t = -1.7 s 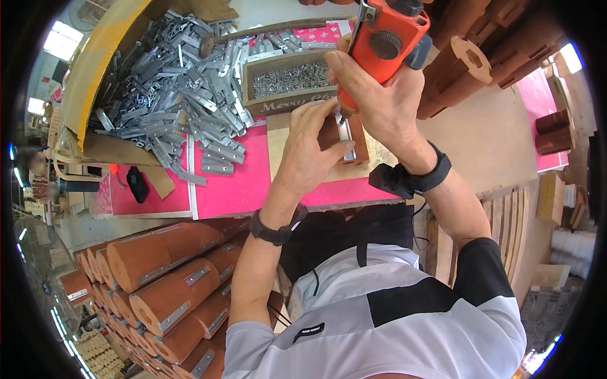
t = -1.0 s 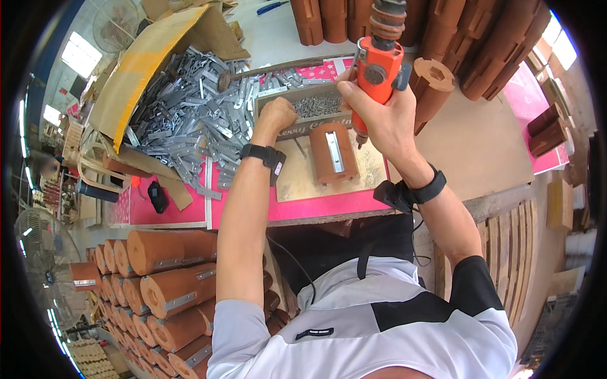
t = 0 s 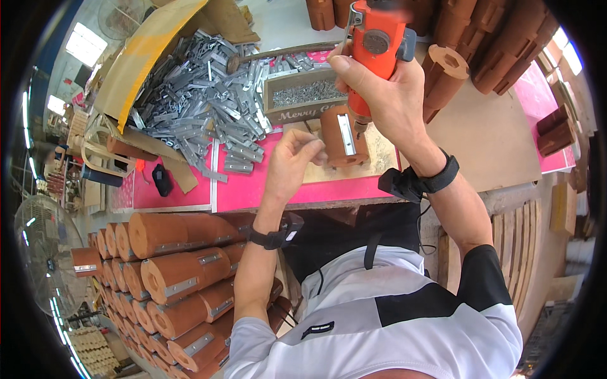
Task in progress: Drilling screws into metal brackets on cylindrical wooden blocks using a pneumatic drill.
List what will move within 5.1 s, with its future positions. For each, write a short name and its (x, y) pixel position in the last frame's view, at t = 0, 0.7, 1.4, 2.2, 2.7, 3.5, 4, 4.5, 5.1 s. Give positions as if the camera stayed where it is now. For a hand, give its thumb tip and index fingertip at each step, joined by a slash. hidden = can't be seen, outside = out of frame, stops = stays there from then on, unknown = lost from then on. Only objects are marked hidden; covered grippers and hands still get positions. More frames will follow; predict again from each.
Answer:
orange pneumatic drill: (373, 52) (365, 52) (358, 56) (352, 70) (387, 84) (365, 71) (418, 82) (406, 84) (410, 83)
small silver screw: (322, 143) (344, 141) (346, 140) hidden hidden hidden hidden hidden hidden
left hand: (318, 143)/(316, 144) (341, 150)/(339, 134) (342, 147)/(339, 129) (344, 149)/(341, 132) (358, 164)/(341, 111) (359, 166)/(342, 110) (350, 152)/(363, 122) (344, 180)/(343, 135) (271, 138)/(261, 115)
right hand: (336, 60)/(342, 48) (321, 69)/(329, 56) (316, 74)/(327, 60) (317, 90)/(331, 66) (342, 93)/(358, 52) (333, 84)/(334, 72) (384, 91)/(392, 73) (375, 92)/(380, 79) (377, 93)/(383, 79)

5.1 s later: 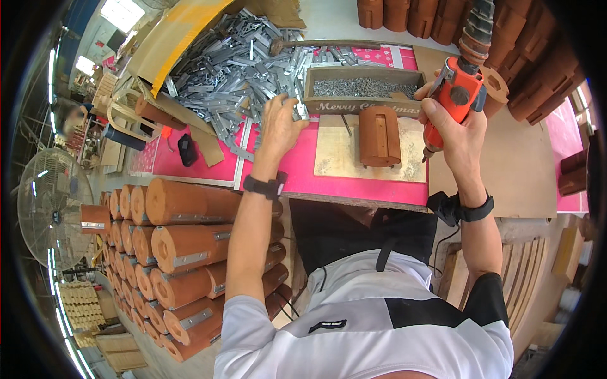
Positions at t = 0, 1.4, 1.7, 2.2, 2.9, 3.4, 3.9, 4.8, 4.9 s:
orange pneumatic drill: (455, 97) (450, 101) (451, 101) (447, 97) (448, 98) (446, 87) (418, 39) (407, 46) (405, 46)
small silver screw: hidden hidden hidden hidden hidden (351, 80) (374, 131) (383, 125) (383, 124)
left hand: (307, 125)/(300, 101) (383, 164)/(384, 140) (388, 164)/(383, 129) (381, 164)/(376, 129) (347, 99)/(348, 95) (349, 83)/(347, 80) (375, 137)/(372, 119) (380, 132)/(379, 110) (381, 130)/(380, 110)
right hand: (424, 100)/(431, 88) (420, 103)/(425, 93) (421, 104)/(425, 92) (415, 103)/(419, 89) (418, 106)/(425, 90) (412, 93)/(421, 80) (375, 45)/(387, 38) (369, 53)/(384, 43) (366, 55)/(385, 41)

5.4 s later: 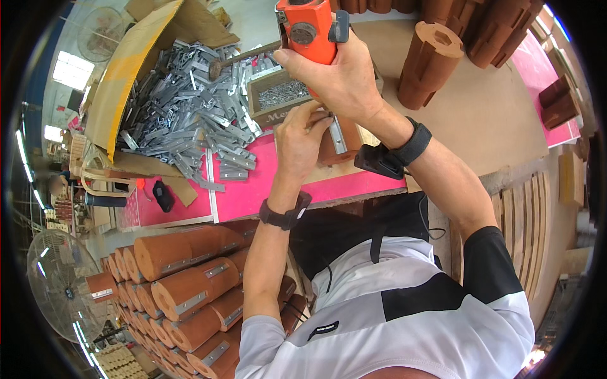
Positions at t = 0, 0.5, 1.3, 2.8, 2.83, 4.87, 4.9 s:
orange pneumatic drill: (309, 36) (314, 44) (330, 41) (368, 42) (368, 41) (319, 66) (319, 65)
left hand: (327, 120)/(323, 104) (343, 142)/(329, 111) (323, 119)/(315, 96) (282, 87)/(285, 78) (285, 94)/(289, 85) (334, 144)/(332, 133) (334, 144)/(332, 133)
right hand: (276, 64)/(298, 36) (280, 72)/(296, 43) (294, 63)/(310, 45) (325, 62)/(341, 46) (323, 62)/(339, 46) (284, 96)/(300, 62) (283, 96)/(300, 61)

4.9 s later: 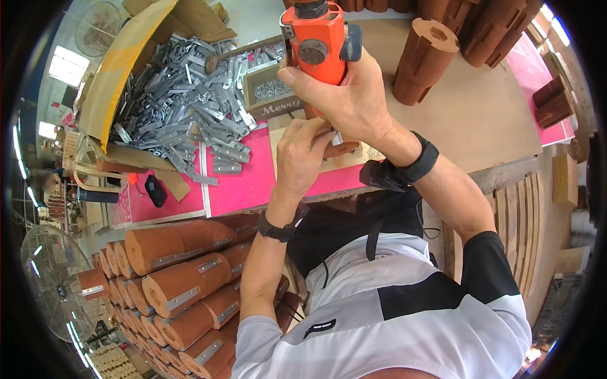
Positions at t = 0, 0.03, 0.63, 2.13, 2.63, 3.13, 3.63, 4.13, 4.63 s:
orange pneumatic drill: (318, 52) (318, 51) (340, 55) (426, 62) (371, 69) (374, 79) (352, 96) (472, 92) (462, 88)
brown cylindrical wooden block: (334, 131) (334, 131) (334, 131) (331, 143) (283, 366) (253, 352) hidden hidden hidden
brown cylindrical wooden block: (431, 45) (431, 45) (431, 45) (431, 45) (431, 45) (431, 45) (431, 45) (430, 40) (353, 72)
flat metal bracket: (336, 135) (336, 135) (336, 135) (320, 165) hidden hidden hidden hidden hidden
left hand: (329, 134)/(327, 123) (329, 134)/(327, 122) (347, 148)/(329, 109) (360, 145)/(342, 106) (282, 371)/(263, 346) (242, 367)/(247, 357) (257, 347)/(249, 339) (442, 72)/(406, 19) (362, 99)/(329, 38)
right hand: (282, 81)/(299, 48) (281, 80)/(298, 48) (300, 77)/(301, 58) (400, 62)/(394, 52) (354, 48)/(338, 45) (354, 58)/(338, 52) (322, 124)/(324, 107) (447, 110)/(451, 78) (429, 102)/(433, 78)

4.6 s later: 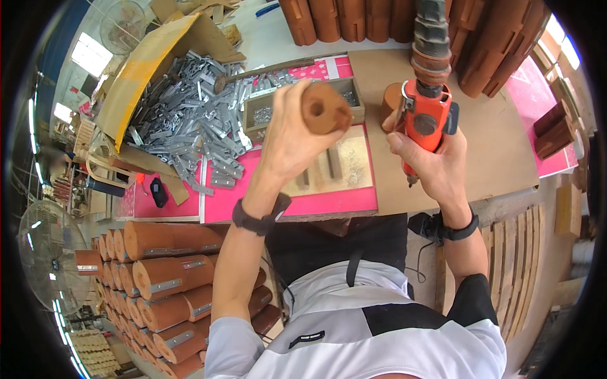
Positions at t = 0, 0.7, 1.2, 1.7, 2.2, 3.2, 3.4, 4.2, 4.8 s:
orange pneumatic drill: (425, 123) (372, 119) (367, 117) (375, 120) (372, 123) (361, 128) stops
brown cylindrical wooden block: (323, 110) (312, 160) (308, 153) stops
flat metal bracket: hidden hidden hidden hidden (222, 136) (309, 165) (314, 171) (313, 151) (311, 153)
left hand: (338, 134)/(309, 77) (328, 189)/(312, 150) (320, 180)/(304, 133) (232, 150)/(220, 135) (220, 124)/(220, 126) (321, 192)/(309, 157) (323, 196)/(313, 161) (325, 182)/(311, 140) (322, 173)/(309, 127)
right hand: (388, 139)/(398, 115) (336, 137)/(347, 101) (334, 137)/(342, 102) (344, 137)/(351, 100) (339, 135)/(348, 118) (327, 147)/(337, 122) (326, 144)/(336, 120) (328, 145)/(337, 110) (330, 142)/(339, 113)

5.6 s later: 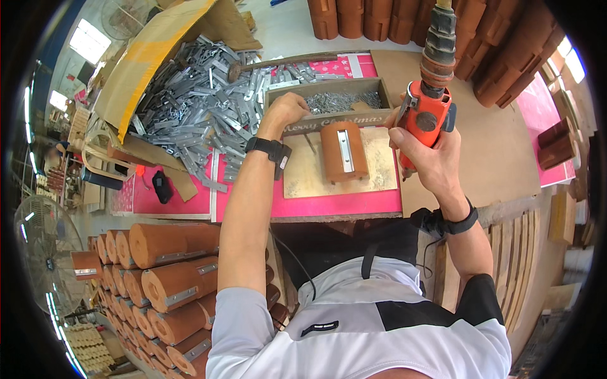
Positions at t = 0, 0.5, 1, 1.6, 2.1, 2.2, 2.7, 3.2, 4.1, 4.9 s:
orange pneumatic drill: (424, 121) (420, 110) (377, 55) (356, 59) (345, 54) (340, 53) (336, 61) (342, 62) (357, 71) (367, 64)
small silver screw: hidden (307, 101) (333, 144) (340, 146) (343, 135) (341, 134) (341, 137) (343, 137) hidden hidden
left hand: (305, 114)/(304, 111) (306, 105)/(299, 106) (327, 145)/(328, 137) (338, 152)/(335, 135) (339, 142)/(335, 124) (337, 140)/(334, 123) (337, 142)/(336, 127) (338, 141)/(336, 128) (347, 166)/(336, 124) (323, 127)/(315, 108)
right hand: (389, 130)/(398, 115) (386, 121)/(394, 108) (338, 65)/(348, 52) (314, 73)/(324, 60) (306, 75)/(327, 53) (305, 74)/(327, 54) (306, 83)/(330, 58) (308, 82)/(329, 54) (323, 83)/(328, 68) (329, 76)/(347, 60)

